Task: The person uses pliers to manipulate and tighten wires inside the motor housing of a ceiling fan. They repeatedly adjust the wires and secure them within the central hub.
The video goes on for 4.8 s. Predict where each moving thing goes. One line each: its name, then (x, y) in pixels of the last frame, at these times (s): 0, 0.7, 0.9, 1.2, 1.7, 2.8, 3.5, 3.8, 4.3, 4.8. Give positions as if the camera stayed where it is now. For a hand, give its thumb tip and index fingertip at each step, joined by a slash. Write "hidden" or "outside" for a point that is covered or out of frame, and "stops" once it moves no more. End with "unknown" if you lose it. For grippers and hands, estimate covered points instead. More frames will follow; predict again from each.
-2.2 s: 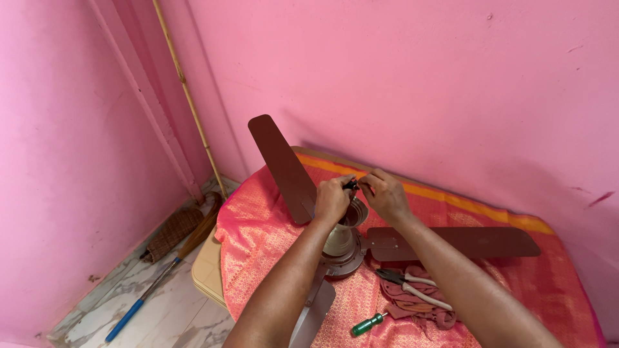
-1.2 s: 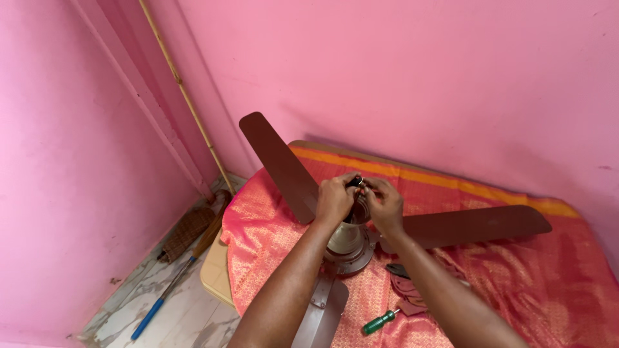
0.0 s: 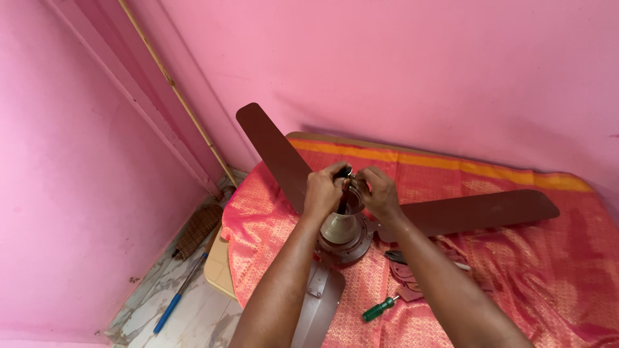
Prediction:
brown three-blade ceiling fan: (342, 234) (348, 237) (354, 234) (359, 234) (360, 232) (359, 232) (361, 230) (360, 239) (353, 230) (355, 232)
left hand: (344, 178)/(345, 164) (352, 186)/(349, 171) (352, 184)/(349, 170) (353, 183)/(351, 170) (351, 182)/(352, 172) (351, 178)/(351, 170) (355, 175)/(352, 167) (351, 183)/(349, 172) (336, 196)/(325, 179) (350, 186)/(347, 176)
right hand: (356, 181)/(359, 178) (356, 182)/(353, 173) (358, 188)/(353, 172) (351, 191)/(354, 173) (352, 188)/(353, 175) (352, 184)/(354, 172) (353, 178)/(362, 179) (353, 190)/(357, 183) (377, 186)/(374, 181) (358, 186)/(356, 180)

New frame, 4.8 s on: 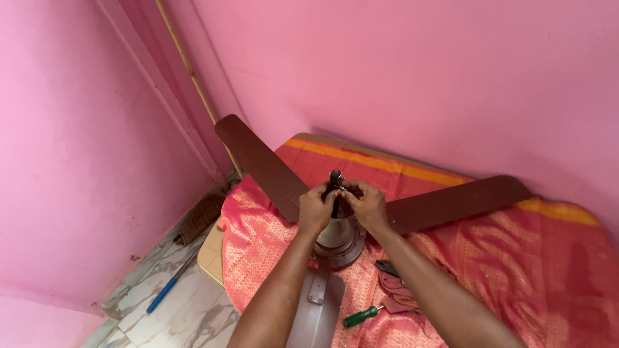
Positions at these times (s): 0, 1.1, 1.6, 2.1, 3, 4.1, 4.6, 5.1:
brown three-blade ceiling fan: (336, 236) (318, 233) (320, 233) (314, 234) (313, 237) (305, 237) (305, 237) (314, 237)
white-handled pliers: (389, 268) (389, 268) (390, 275) (376, 241) (348, 223) (331, 232) (344, 232) (348, 217)
left hand: (336, 190)/(334, 180) (327, 193)/(323, 184) (327, 193)/(323, 181) (326, 191)/(325, 180) (329, 192)/(328, 180) (361, 232)/(362, 234) (339, 212)/(331, 215) (331, 186)/(331, 173)
right hand: (344, 191)/(344, 185) (397, 266)/(400, 264) (398, 298)/(406, 279) (398, 251)/(391, 244) (365, 252)/(390, 232) (366, 239)/(377, 239) (368, 250)/(378, 231) (374, 241)/(383, 224)

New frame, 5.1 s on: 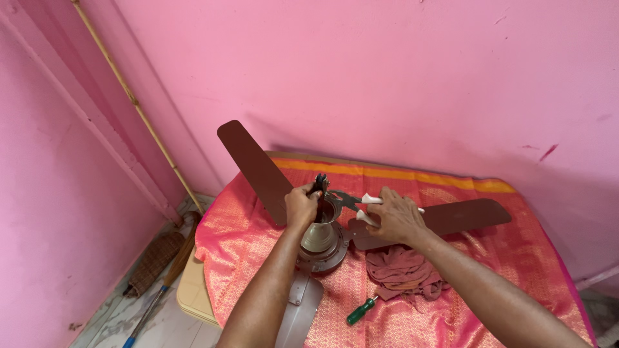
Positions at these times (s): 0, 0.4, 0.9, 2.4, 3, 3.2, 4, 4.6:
left hand: (320, 191)/(316, 181) (320, 196)/(317, 182) (319, 199)/(314, 183) (327, 176)/(320, 175) stops
right hand: (370, 232)/(373, 215) (368, 227)/(369, 206) (367, 226)/(367, 191) (368, 228)/(365, 189) (361, 230)/(366, 194) (369, 226)/(374, 190) (362, 235)/(363, 191) (359, 223)/(367, 198)

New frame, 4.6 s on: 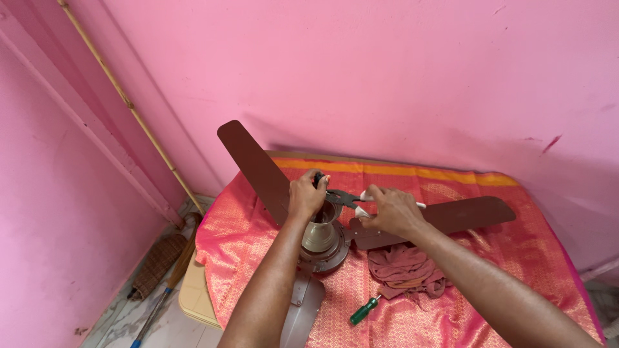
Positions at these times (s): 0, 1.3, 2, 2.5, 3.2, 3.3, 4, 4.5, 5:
white-handled pliers: (361, 204) (362, 220) (353, 221) (348, 219) (343, 226) (346, 226) (349, 223) (371, 214) (368, 217)
left hand: (328, 176)/(322, 174) (332, 176)/(325, 174) (327, 178)/(322, 176) (321, 217)/(319, 221) (335, 232)/(353, 227) (338, 237)/(353, 231) (350, 233)/(363, 231) (324, 188)/(315, 171) (324, 181)/(325, 175)
right hand: (360, 221)/(368, 195) (360, 223)/(361, 214) (364, 210)/(341, 226) (361, 211)/(342, 226) (352, 219)/(347, 220) (353, 220)/(350, 215) (368, 258)/(360, 236) (384, 233)/(381, 230) (374, 241)/(378, 234)

